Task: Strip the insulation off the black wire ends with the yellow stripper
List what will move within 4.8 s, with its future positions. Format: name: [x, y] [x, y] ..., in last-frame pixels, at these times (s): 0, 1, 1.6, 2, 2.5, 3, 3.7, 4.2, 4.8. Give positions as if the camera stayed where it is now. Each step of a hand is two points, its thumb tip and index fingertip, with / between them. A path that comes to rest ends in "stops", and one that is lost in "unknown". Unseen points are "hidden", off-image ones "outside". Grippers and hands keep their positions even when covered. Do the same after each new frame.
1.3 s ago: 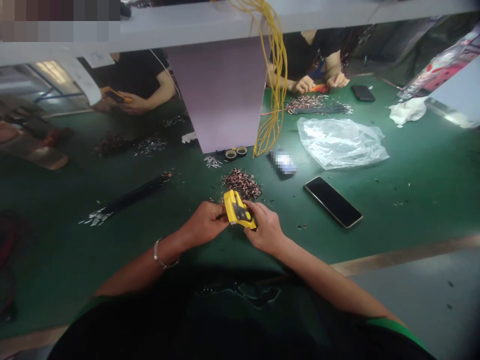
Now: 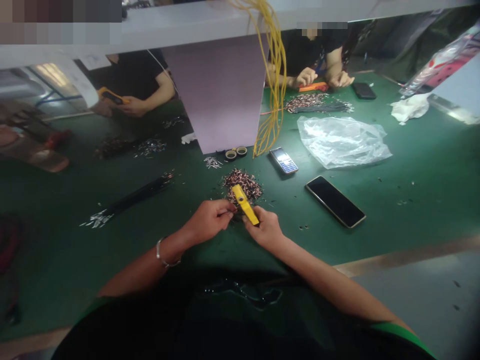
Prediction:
yellow and black wire stripper: [245, 205] [251, 208] [251, 209] [251, 210] [251, 211] [249, 211] [242, 205] [253, 202] [265, 194]
short black wires: [233, 210] [226, 196] [225, 198] [226, 199] [225, 200] [226, 198] [222, 194] [220, 194] [231, 208]
left hand: [231, 215]/[232, 218] [220, 197]/[227, 197] [222, 198]/[227, 200] [223, 199]/[228, 202] [224, 200]/[228, 202] [224, 198]/[229, 200] [223, 196]/[227, 197] [220, 194]/[225, 197] [228, 206]/[232, 211]
right hand: [247, 220]/[252, 222] [249, 235]/[238, 223] [250, 237]/[238, 225] [248, 238]/[238, 227] [244, 237]/[241, 230] [240, 233]/[243, 229] [237, 227]/[245, 225] [245, 225]/[247, 220] [250, 215]/[249, 205]

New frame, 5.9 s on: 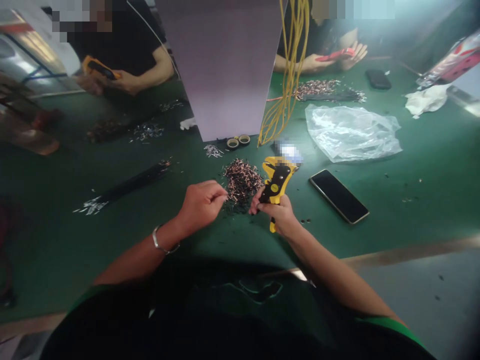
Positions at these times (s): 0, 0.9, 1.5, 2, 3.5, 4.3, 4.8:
yellow and black wire stripper: [277, 184] [254, 191] [249, 195] [250, 195] [257, 191] [255, 199] [255, 200]
short black wires: [226, 197] [226, 197] [236, 202] [237, 202] [228, 186] stops
left hand: [224, 195]/[225, 203] [221, 193]/[225, 199] [231, 202]/[233, 209] [232, 204]/[233, 213] [225, 186]/[233, 187] stops
right hand: [255, 207]/[257, 200] [243, 217]/[239, 202] [241, 218]/[243, 217] [240, 217]/[242, 216] [246, 216]/[242, 204] [248, 227]/[240, 214] [246, 227]/[242, 220]

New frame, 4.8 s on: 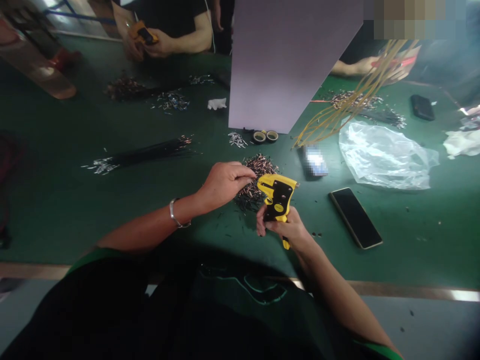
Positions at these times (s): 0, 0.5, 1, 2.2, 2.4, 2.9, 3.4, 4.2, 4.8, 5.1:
yellow and black wire stripper: [279, 201] [273, 202] [271, 200] [289, 189] [284, 189] [280, 190] [275, 191] stops
short black wires: [255, 179] [253, 179] [252, 177] [251, 182] [253, 184] [252, 187] [260, 194] [262, 198] [261, 199] [261, 192]
left hand: [250, 178]/[257, 181] [248, 177]/[255, 180] [249, 176]/[255, 178] [248, 182]/[251, 185] [251, 184]/[254, 189] [248, 184]/[250, 192] [254, 195]/[251, 203] [255, 199]/[255, 208] [257, 198]/[255, 207] [254, 194]/[259, 199]
right hand: [264, 226]/[261, 217] [256, 220]/[259, 217] [255, 219]/[259, 215] [271, 213]/[268, 197] [267, 214]/[265, 198] [265, 216]/[261, 198] [259, 216]/[258, 206] [258, 215]/[261, 216] [259, 211]/[262, 213] [255, 206]/[261, 208]

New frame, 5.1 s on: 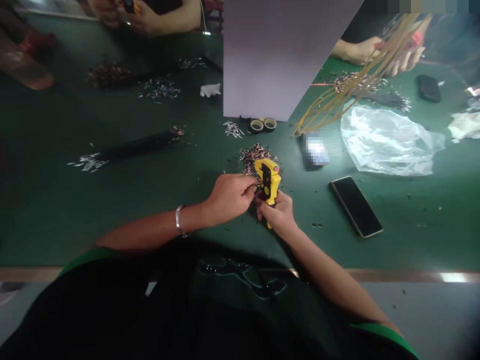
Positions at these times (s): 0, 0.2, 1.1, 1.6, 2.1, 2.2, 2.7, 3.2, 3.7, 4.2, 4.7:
short black wires: [257, 184] [253, 179] [248, 171] [247, 170] [246, 166] [246, 167] [240, 164] [245, 166] [247, 172] [253, 184] [256, 188]
left hand: [250, 186]/[255, 192] [246, 180]/[254, 182] [244, 171]/[250, 174] [241, 171]/[250, 174] [240, 168]/[249, 170] [240, 168]/[249, 170] [238, 165]/[244, 167] [242, 166]/[247, 169] [242, 171]/[246, 177] [246, 183]/[247, 190] [251, 189]/[250, 197]
right hand: [252, 199]/[258, 200] [256, 200]/[259, 196] [263, 215]/[256, 201] [258, 212]/[255, 202] [255, 209]/[255, 203] [255, 208]/[255, 203] [255, 205]/[256, 200] [262, 206]/[261, 195] [257, 205]/[257, 192] stops

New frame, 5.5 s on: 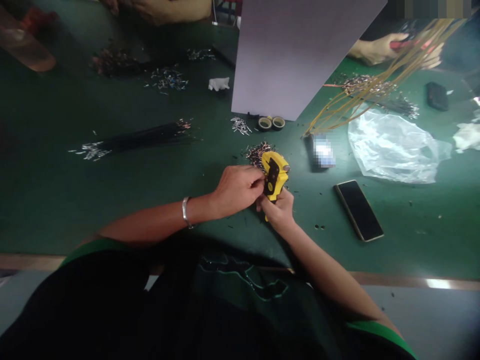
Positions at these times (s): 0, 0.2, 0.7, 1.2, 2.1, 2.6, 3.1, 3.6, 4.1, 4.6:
yellow and black wire stripper: [274, 179] [276, 177] [283, 178] [278, 181] [273, 180] [272, 178] [266, 176] [284, 178] [283, 175] [280, 176]
short black wires: [263, 178] [265, 177] [254, 165] [255, 160] [253, 157] [252, 154] [248, 153] [252, 158] [259, 165] [260, 165]
left hand: [258, 181]/[258, 191] [258, 178]/[260, 187] [250, 166]/[257, 166] [253, 159]/[258, 161] [252, 158]/[256, 158] [254, 155]/[255, 157] [252, 154]/[252, 156] [255, 161]/[253, 161] [262, 167]/[259, 167] [265, 164]/[262, 167]
right hand: [259, 195]/[261, 197] [257, 190]/[261, 193] [265, 199]/[265, 189] [264, 204]/[261, 191] [259, 201]/[259, 194] [258, 198]/[259, 193] [255, 195]/[258, 192] [265, 198]/[266, 188] [265, 197]/[265, 185] [264, 199]/[262, 186]

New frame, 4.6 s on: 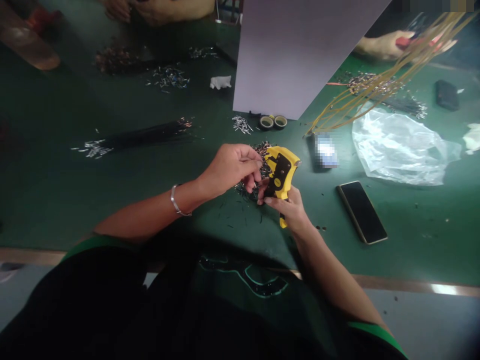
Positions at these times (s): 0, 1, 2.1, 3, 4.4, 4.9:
yellow and black wire stripper: [281, 176] hidden [276, 176] [270, 167] [276, 180] [274, 179]
short black wires: [260, 165] [264, 179] [262, 179] [253, 171] [254, 157] [252, 156]
left hand: [266, 164]/[262, 167] [268, 178]/[265, 182] [265, 180]/[264, 182] [260, 171]/[258, 172] [254, 158]/[259, 156] [256, 157]/[256, 155]

